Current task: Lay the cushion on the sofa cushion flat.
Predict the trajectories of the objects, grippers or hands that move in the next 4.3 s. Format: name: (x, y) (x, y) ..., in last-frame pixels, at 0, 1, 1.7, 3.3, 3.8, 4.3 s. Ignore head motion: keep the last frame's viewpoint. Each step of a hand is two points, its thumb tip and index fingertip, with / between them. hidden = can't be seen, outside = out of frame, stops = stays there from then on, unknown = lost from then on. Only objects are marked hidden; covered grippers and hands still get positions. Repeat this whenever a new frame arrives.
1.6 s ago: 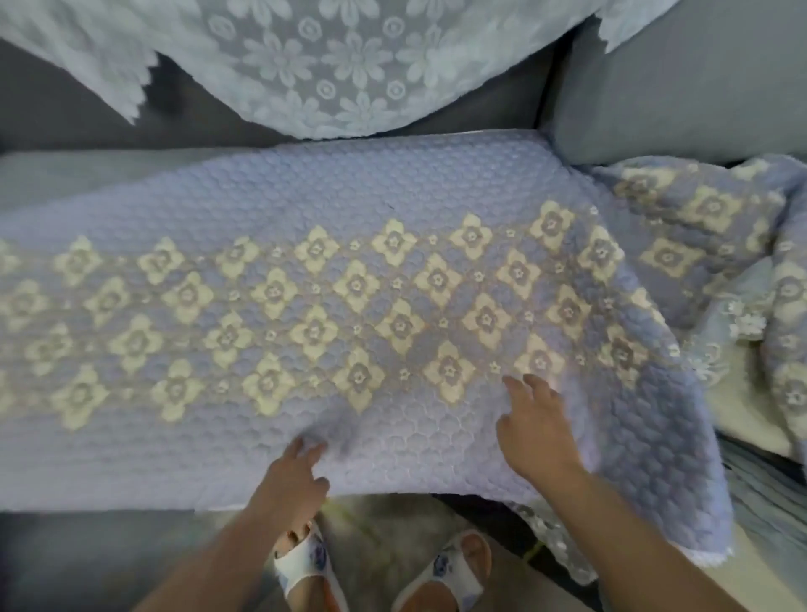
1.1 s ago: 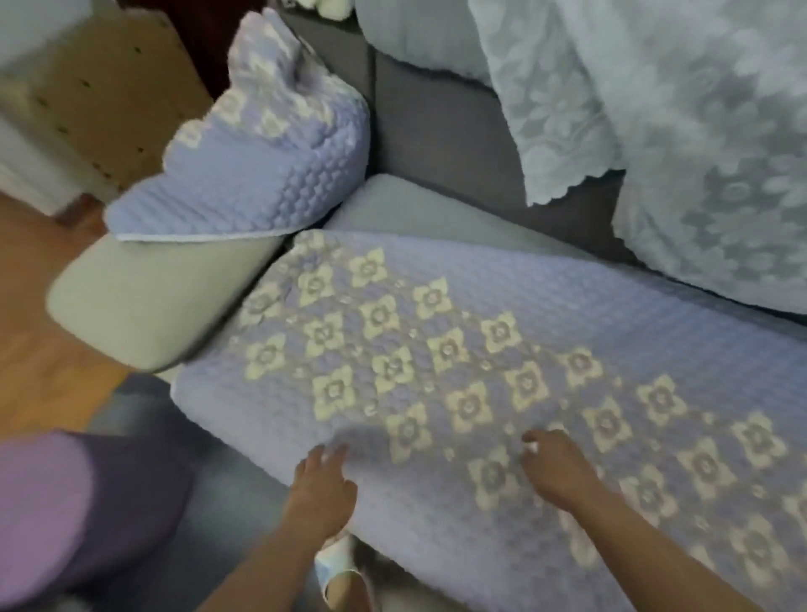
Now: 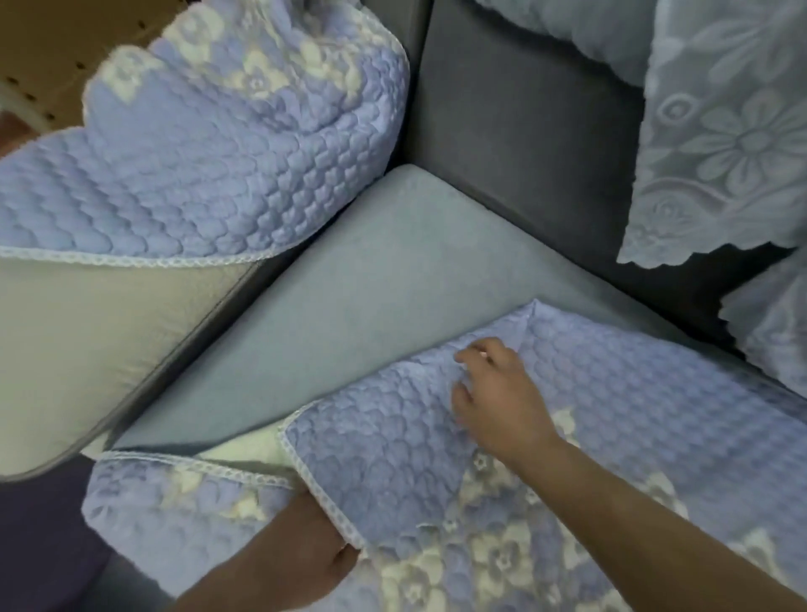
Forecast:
long purple quilted floral seat cover: (593, 505) (414, 423) (424, 435) (422, 434) (406, 428) (383, 419)
left hand: (364, 521)/(367, 489) (163, 366)/(136, 372) (138, 479)/(158, 442) unknown
right hand: (457, 379)/(457, 360) (536, 17)/(535, 74) (380, 335)/(408, 310) (388, 228)/(421, 188) unknown

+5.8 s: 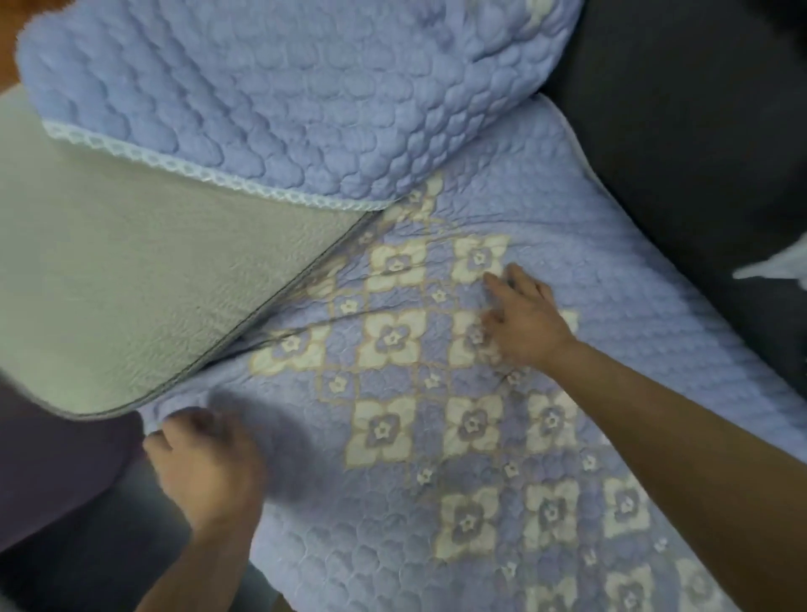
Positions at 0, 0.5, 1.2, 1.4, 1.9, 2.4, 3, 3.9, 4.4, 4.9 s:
long purple quilted floral seat cover: (504, 454) (525, 368) (492, 367) (484, 388) (408, 411) (393, 397) (394, 402) (378, 409) (429, 392) (422, 374)
left hand: (231, 416)/(220, 422) (398, 331)/(391, 290) (404, 314)/(395, 264) (347, 335)/(328, 296) (241, 393)/(185, 371) (158, 397)/(155, 398) (170, 389)/(188, 410) (213, 386)/(208, 396) (296, 328)/(268, 333) (308, 308)/(274, 319)
right hand: (489, 307)/(490, 273) (554, 169)/(589, 143) (460, 230)/(466, 195) (378, 305)/(361, 272) (306, 314)/(310, 268) (295, 311)/(310, 291) (267, 336)/(291, 317) (299, 336)/(311, 334) (343, 253)/(350, 239) (344, 254)/(349, 232)

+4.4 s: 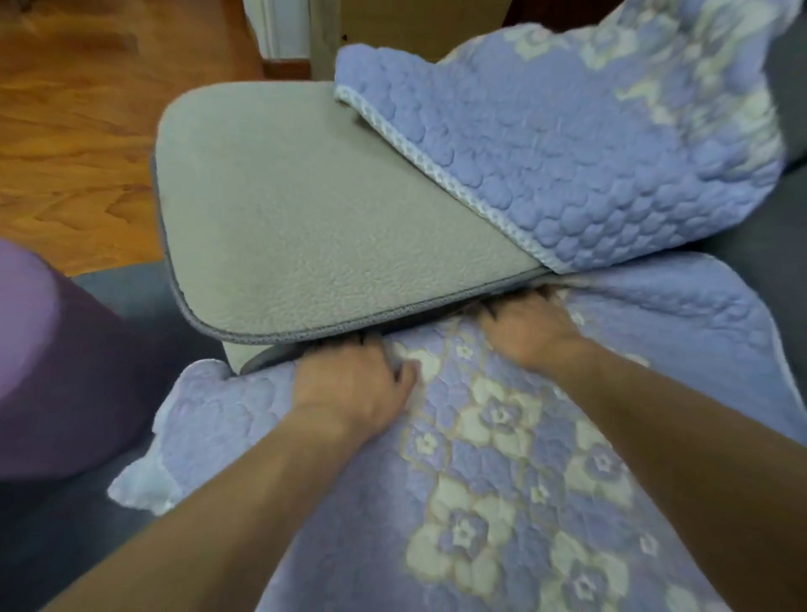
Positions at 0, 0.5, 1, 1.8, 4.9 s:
long purple quilted floral seat cover: (530, 505) (503, 482) (522, 469) (563, 445) (612, 543)
left hand: (413, 354)/(371, 354) (433, 339)/(378, 346) (409, 347)/(384, 372) (564, 293)/(508, 311) (607, 325)/(586, 305)
right hand: (477, 306)/(477, 303) (476, 309)/(477, 298) (466, 303)/(462, 284) (656, 263)/(653, 280) (684, 358)/(695, 338)

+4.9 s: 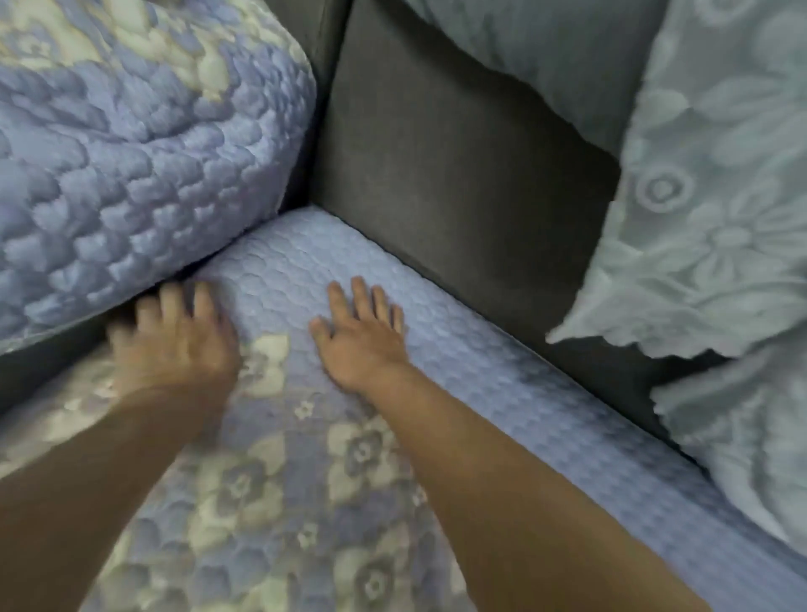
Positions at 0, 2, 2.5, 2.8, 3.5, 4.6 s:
long purple quilted floral seat cover: (366, 505) outside outside outside outside outside
left hand: (224, 332)/(203, 314) outside outside outside outside outside
right hand: (321, 322)/(338, 286) outside outside outside outside outside

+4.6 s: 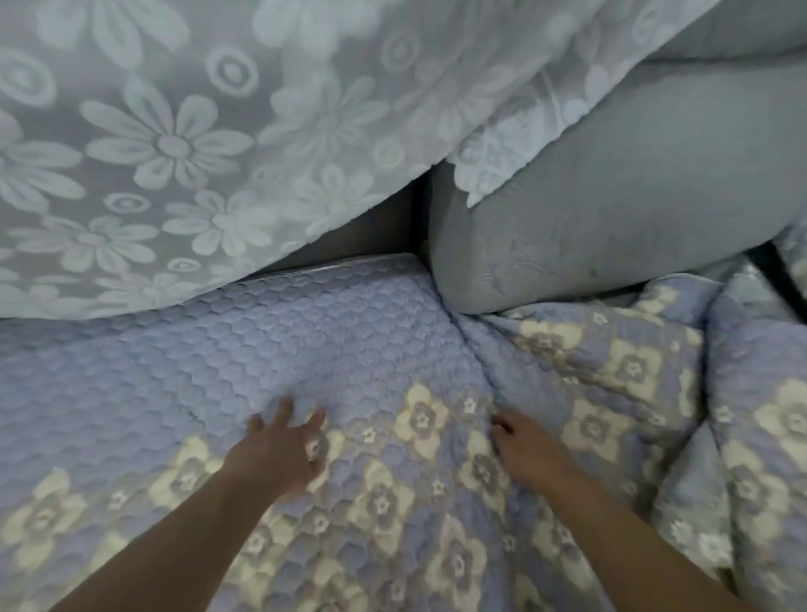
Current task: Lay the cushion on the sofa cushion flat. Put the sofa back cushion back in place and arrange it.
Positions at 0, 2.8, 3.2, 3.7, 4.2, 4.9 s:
long purple quilted floral seat cover: (202, 467) (419, 505) stops
left hand: (326, 452)/(317, 406) (491, 495)/(478, 463) outside outside unknown
right hand: (494, 423)/(487, 433) outside outside unknown

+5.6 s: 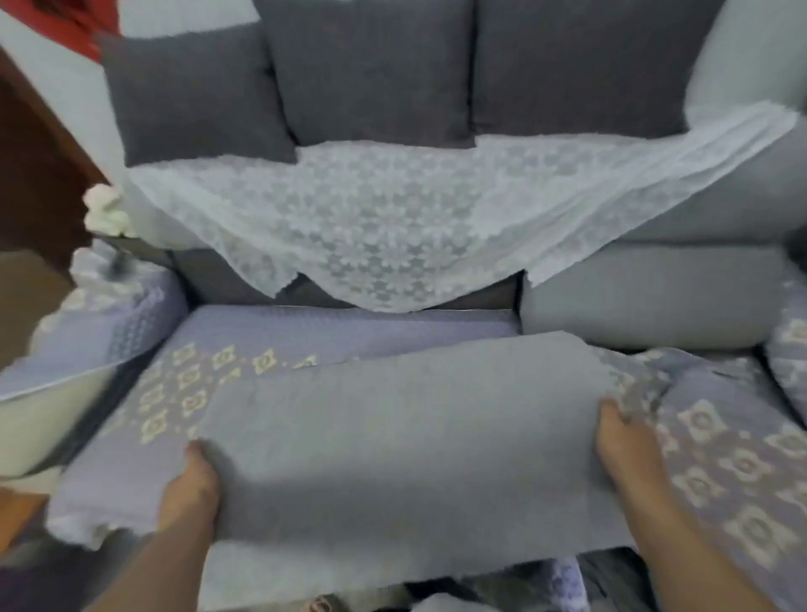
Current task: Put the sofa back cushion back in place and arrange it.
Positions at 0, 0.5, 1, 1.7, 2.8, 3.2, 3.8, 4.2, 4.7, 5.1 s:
light gray sofa back cushion: (410, 467) (217, 477) (238, 355) (241, 338) (228, 316) (249, 313) (234, 302) (230, 303) (238, 302) (207, 253)
white floral lace cover: (416, 221) (416, 221) (416, 221) (317, 212) (347, 190) (342, 206) (342, 206) (322, 212) (348, 203) (345, 131)
left hand: (187, 444)/(191, 494) outside (80, 344)/(85, 359) (184, 354)/(184, 345) (193, 315)/(200, 304) (174, 306)/(162, 310) (157, 290)/(158, 298) (181, 298)/(190, 284) (180, 296)/(190, 286) (192, 193)/(200, 174)
right hand: (606, 402)/(610, 424) (341, 385)/(369, 409) (341, 335)/(349, 348) (232, 272)/(238, 275) (273, 147)/(289, 129) (346, 303)/(362, 317) (273, 287)/(269, 281) (283, 265)/(284, 268) (304, 176)/(309, 175) (247, 11)/(246, 12)

